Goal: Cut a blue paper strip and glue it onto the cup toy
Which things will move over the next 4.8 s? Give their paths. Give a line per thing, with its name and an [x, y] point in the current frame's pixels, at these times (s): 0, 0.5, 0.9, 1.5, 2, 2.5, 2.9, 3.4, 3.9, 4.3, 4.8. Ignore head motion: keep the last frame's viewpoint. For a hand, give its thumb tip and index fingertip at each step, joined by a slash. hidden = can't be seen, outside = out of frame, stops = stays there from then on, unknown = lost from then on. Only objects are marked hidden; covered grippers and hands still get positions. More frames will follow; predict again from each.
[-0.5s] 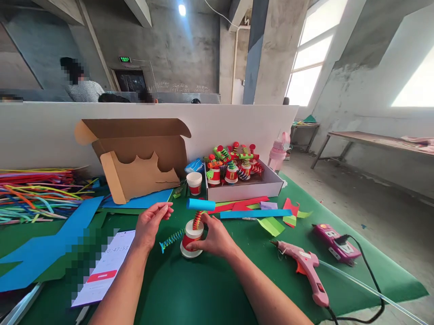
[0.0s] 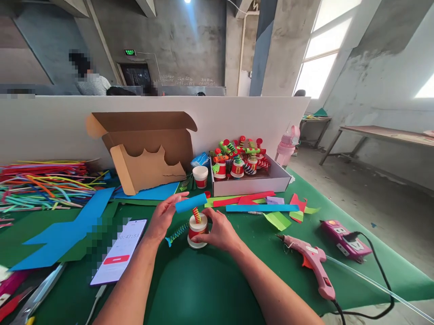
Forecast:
left hand: [181, 197]/[189, 194] [164, 196]/[188, 194] [187, 210]/[184, 200] [199, 213]/[199, 198] [198, 217]/[197, 216] [199, 218]/[200, 214] [201, 220]/[201, 216] [201, 222]/[201, 215] [201, 222]/[202, 217] [201, 222]/[200, 216] [199, 219]/[199, 206]
right hand: [192, 241]/[199, 218] [193, 239]/[200, 218] [194, 238]/[200, 218] [206, 212]/[209, 207] [205, 213]/[211, 210] [207, 212]/[211, 207] [207, 210]/[210, 205] [205, 210]/[205, 204] [203, 212]/[196, 200] [202, 213]/[196, 201] [210, 207]/[203, 192]

